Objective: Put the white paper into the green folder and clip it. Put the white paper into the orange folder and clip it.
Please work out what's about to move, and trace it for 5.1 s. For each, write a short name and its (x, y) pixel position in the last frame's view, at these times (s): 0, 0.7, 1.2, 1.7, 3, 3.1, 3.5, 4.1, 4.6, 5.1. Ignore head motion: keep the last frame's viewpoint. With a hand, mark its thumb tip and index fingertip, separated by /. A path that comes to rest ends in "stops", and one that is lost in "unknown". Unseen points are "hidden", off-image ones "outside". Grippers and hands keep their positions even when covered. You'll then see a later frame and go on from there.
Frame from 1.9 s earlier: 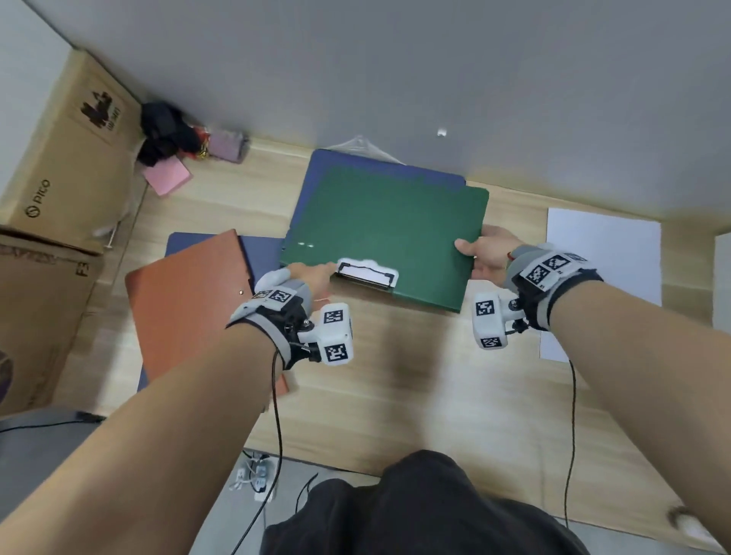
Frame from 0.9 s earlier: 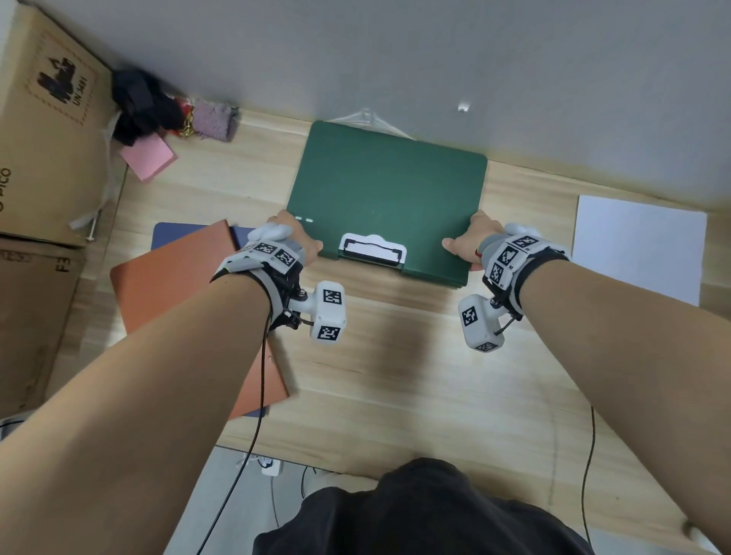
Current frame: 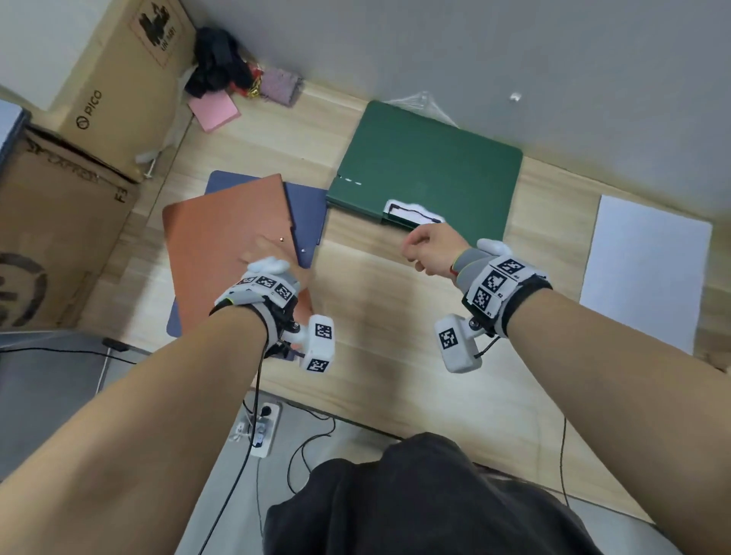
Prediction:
orange folder: hidden (240, 201) (396, 238) (496, 341) (522, 386) (502, 385) (417, 343) (463, 375) stops
white paper sheet: (646, 272) (646, 272) (646, 272) (646, 272) (646, 272) (646, 272) (646, 272) (646, 272) (646, 272) (628, 276)
right hand: (403, 252)/(403, 252) (333, 271)/(333, 276) (443, 220)/(446, 231) (565, 346)/(564, 340) (608, 277)/(546, 333) (555, 266)/(501, 318) (485, 322)/(490, 327) (567, 304)/(559, 306) (678, 344)/(689, 341) (671, 339)/(689, 331)

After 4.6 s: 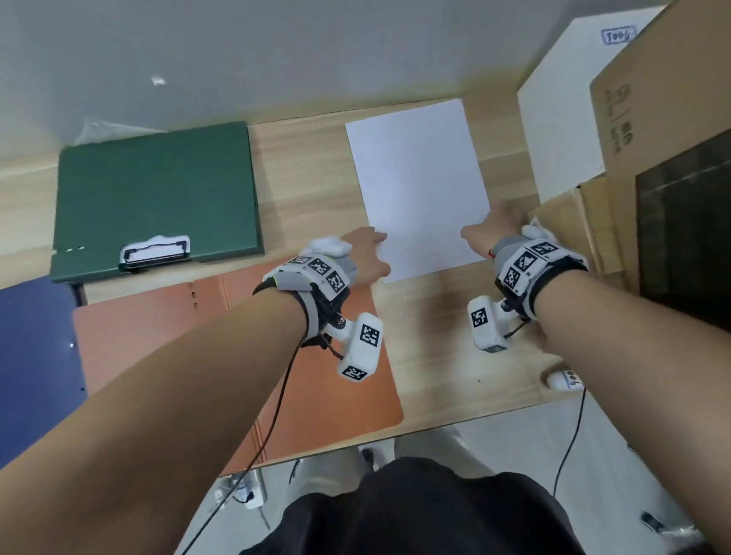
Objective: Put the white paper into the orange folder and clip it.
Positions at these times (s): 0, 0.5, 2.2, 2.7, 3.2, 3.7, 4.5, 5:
white paper sheet: (419, 189) (420, 185) (410, 179) (418, 178) (427, 176) (439, 175) (314, 329) (335, 340)
left hand: (384, 267)/(379, 233) (396, 278)/(388, 244) (384, 276)/(401, 237) unknown
right hand: (469, 233)/(484, 223) (470, 229)/(489, 210) (435, 189)/(442, 229) (456, 188)/(466, 204) (492, 185)/(489, 168) (460, 161)/(460, 173) (339, 309)/(344, 305) (367, 322)/(373, 316)

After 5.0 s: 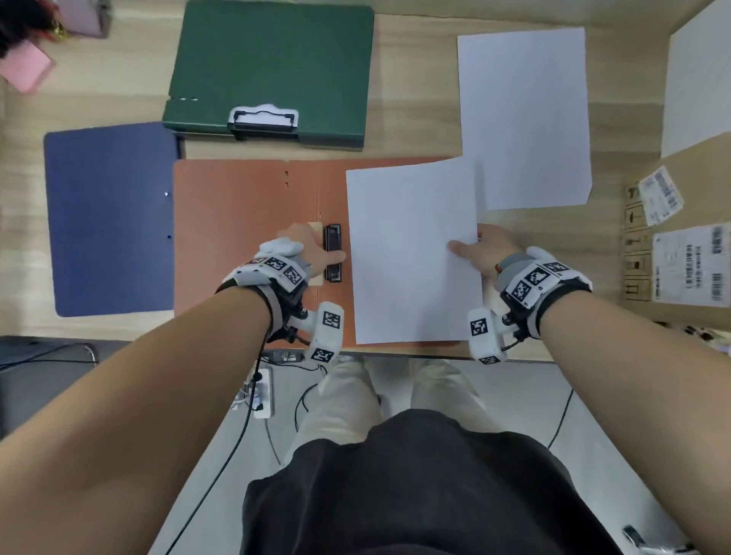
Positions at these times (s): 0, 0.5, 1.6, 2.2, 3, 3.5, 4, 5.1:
orange folder: (297, 223) (297, 223) (297, 223) (297, 223) (297, 223) (297, 223) (269, 257) (390, 253)
white paper sheet: (413, 252) (404, 250) (391, 252) (392, 251) (392, 253) (391, 251) (391, 251) hidden
left hand: (345, 250)/(320, 257) (342, 249)/(325, 254) (335, 251)/(326, 247) (338, 252)/(327, 248) (343, 251)/(326, 250) (339, 241)/(311, 249) (234, 247)/(166, 240) (363, 224)/(320, 217)
right hand: (451, 240)/(455, 240) (441, 237)/(446, 241) (420, 239)/(435, 237) (416, 240)/(429, 240) (420, 236)/(444, 247) (435, 223)/(444, 227) (339, 239)/(352, 233) (445, 216)/(454, 212)

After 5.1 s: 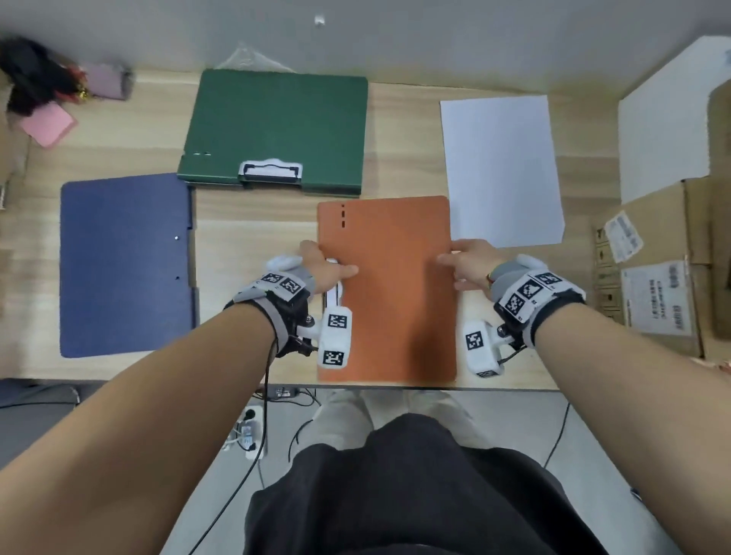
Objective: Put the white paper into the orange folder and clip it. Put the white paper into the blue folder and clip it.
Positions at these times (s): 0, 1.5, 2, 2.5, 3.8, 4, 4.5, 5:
orange folder: (387, 288) (267, 128) (275, 126) stops
blue folder: (127, 264) (127, 264) (127, 264) (120, 237) (269, 286) (308, 286) (365, 273) (376, 291)
left hand: (361, 263)/(321, 255) (233, 174)/(227, 181) (214, 169)/(184, 172) (178, 167)/(130, 178) (239, 237)/(205, 281) (287, 187)/(224, 226) (328, 242)/(321, 237) (340, 265)/(316, 271)
right hand: (436, 254)/(443, 250) (346, 141)/(349, 139) (342, 145)/(364, 125) (292, 106)/(300, 96) (306, 308)/(302, 296) (317, 314)/(311, 302) (404, 223)/(410, 227) (423, 257)/(429, 246)

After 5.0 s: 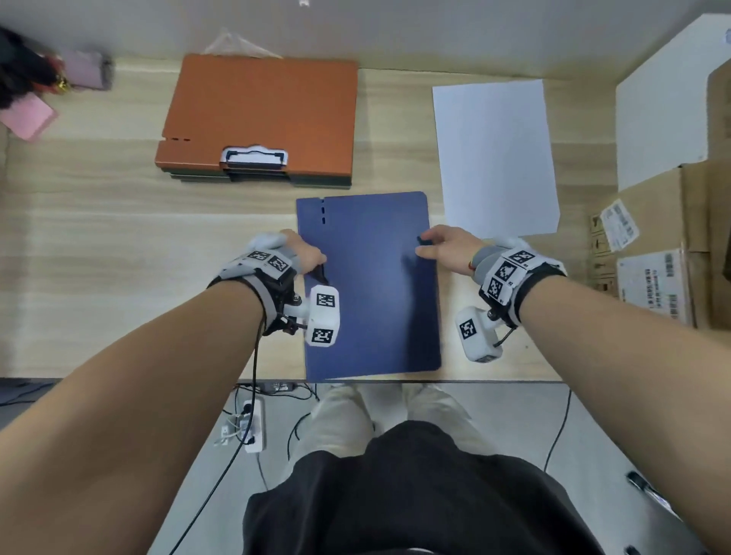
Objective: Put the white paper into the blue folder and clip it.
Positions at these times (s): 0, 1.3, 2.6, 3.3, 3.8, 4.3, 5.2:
blue folder: (369, 284) (376, 314) (376, 314) (375, 275) (387, 287) (389, 301) (307, 298)
white paper sheet: (496, 158) (457, 138) (411, 189) (479, 256) (488, 236) (436, 179) (450, 234)
left hand: (331, 258)/(307, 264) (453, 170)/(433, 182) (348, 247)/(339, 231) (391, 298)/(330, 254) (388, 243)/(317, 249) (382, 274)/(357, 256) (222, 239)/(202, 190)
right hand: (416, 249)/(422, 237) (520, 222)/(511, 214) (437, 216)/(462, 224) (522, 272)/(543, 282) (533, 252)/(548, 267) (465, 231)/(447, 237) (480, 257)/(499, 268)

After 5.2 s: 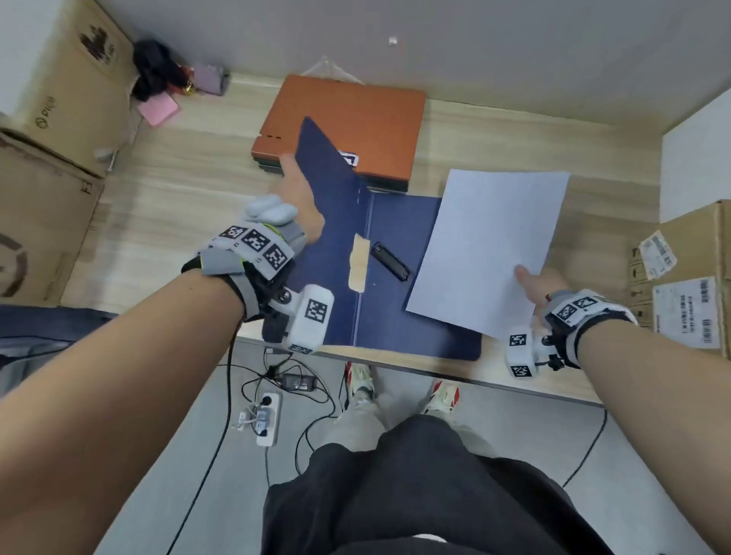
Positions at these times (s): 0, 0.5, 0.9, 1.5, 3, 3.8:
blue folder: (365, 263) (361, 248) stops
white paper sheet: (489, 252) (474, 274) (464, 272) (463, 272) (442, 273) (432, 276)
left hand: (302, 210)/(294, 170) (351, 256)/(342, 261) (394, 262)/(382, 259) (367, 275)/(361, 250) (378, 271)/(368, 265) (376, 271)/(372, 273)
right hand: (518, 265)/(534, 281) (507, 278)/(533, 287) (496, 277)/(516, 289) (501, 279)/(515, 286) (469, 278)/(473, 280) (455, 272)/(468, 283)

